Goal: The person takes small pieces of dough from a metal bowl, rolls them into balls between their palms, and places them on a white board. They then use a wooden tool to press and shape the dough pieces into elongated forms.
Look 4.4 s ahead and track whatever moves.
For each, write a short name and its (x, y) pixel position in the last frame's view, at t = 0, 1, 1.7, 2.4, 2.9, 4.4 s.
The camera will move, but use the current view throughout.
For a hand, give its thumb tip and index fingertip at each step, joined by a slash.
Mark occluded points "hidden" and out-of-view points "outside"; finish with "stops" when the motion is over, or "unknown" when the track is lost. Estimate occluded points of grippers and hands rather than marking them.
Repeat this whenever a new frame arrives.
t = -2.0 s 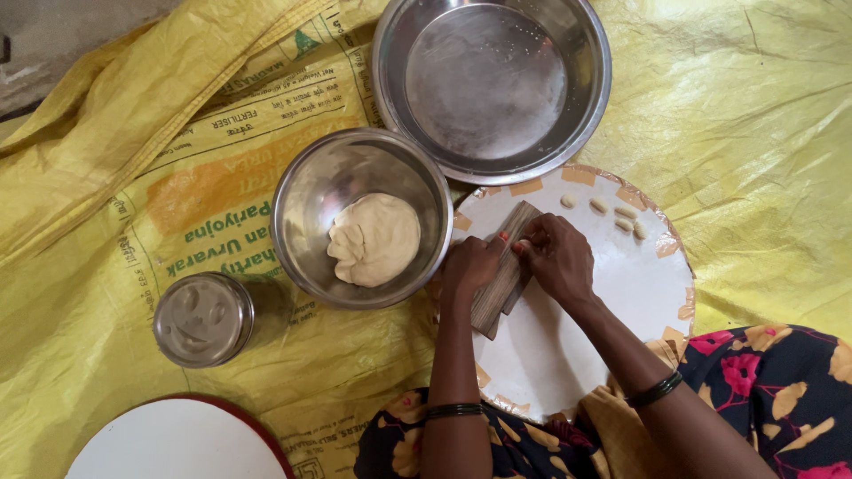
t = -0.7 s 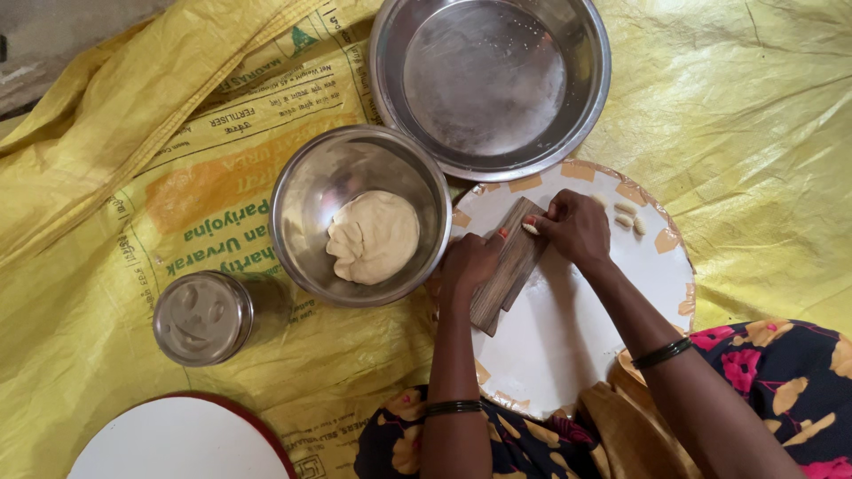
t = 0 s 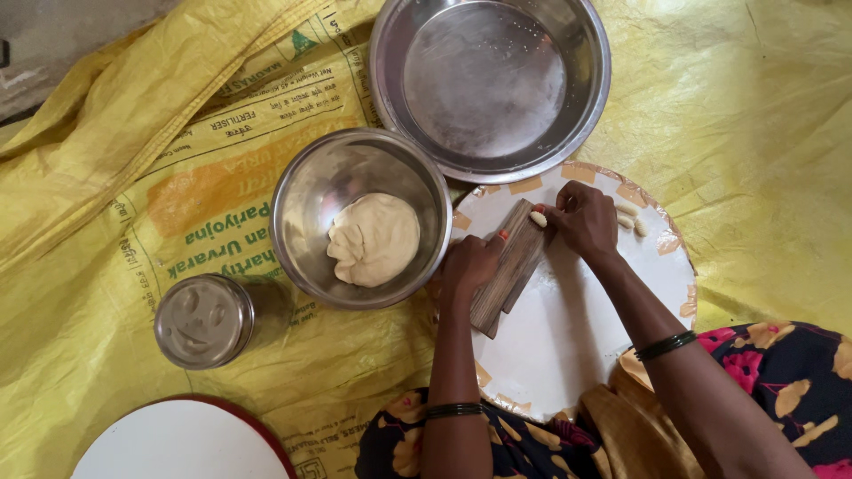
small elongated dough piece: (538, 218) hidden hidden (604, 197) stops
small dough ball: (568, 198) (568, 198) (566, 205) (543, 236) (531, 241) (538, 250)
left hand: (501, 234)/(490, 258) (501, 234)/(491, 258) (501, 233)/(490, 258) (506, 241)/(490, 236) (529, 245)/(532, 247) (535, 250)/(534, 256)
right hand: (537, 210)/(563, 215) (605, 192)/(613, 182) (564, 209)/(573, 201) (539, 244)/(532, 224) (532, 261)/(532, 235) (540, 260)/(537, 243)

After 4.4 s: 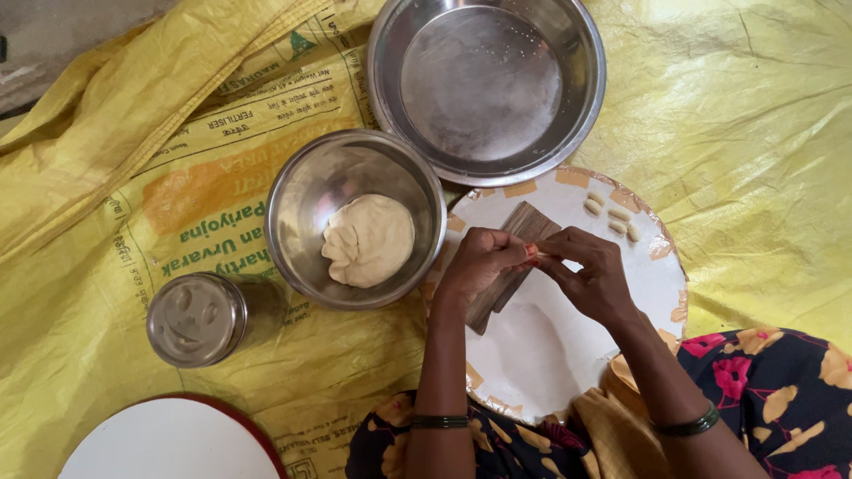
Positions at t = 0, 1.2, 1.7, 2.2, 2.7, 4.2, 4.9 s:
small dough ball: (532, 251) hidden hidden (530, 249) (556, 236) hidden hidden
left hand: (530, 251)/(529, 258) (408, 222)/(401, 218) (453, 222)/(455, 218) (493, 252)/(489, 243) (527, 283)/(488, 241) (508, 247)/(499, 252) (507, 246)/(500, 256)
right hand: (534, 261)/(531, 244) (491, 262)/(479, 251) (504, 255)/(489, 250) (528, 250)/(515, 238) (557, 234)/(548, 223) (528, 245)/(532, 236) (528, 238)/(552, 227)

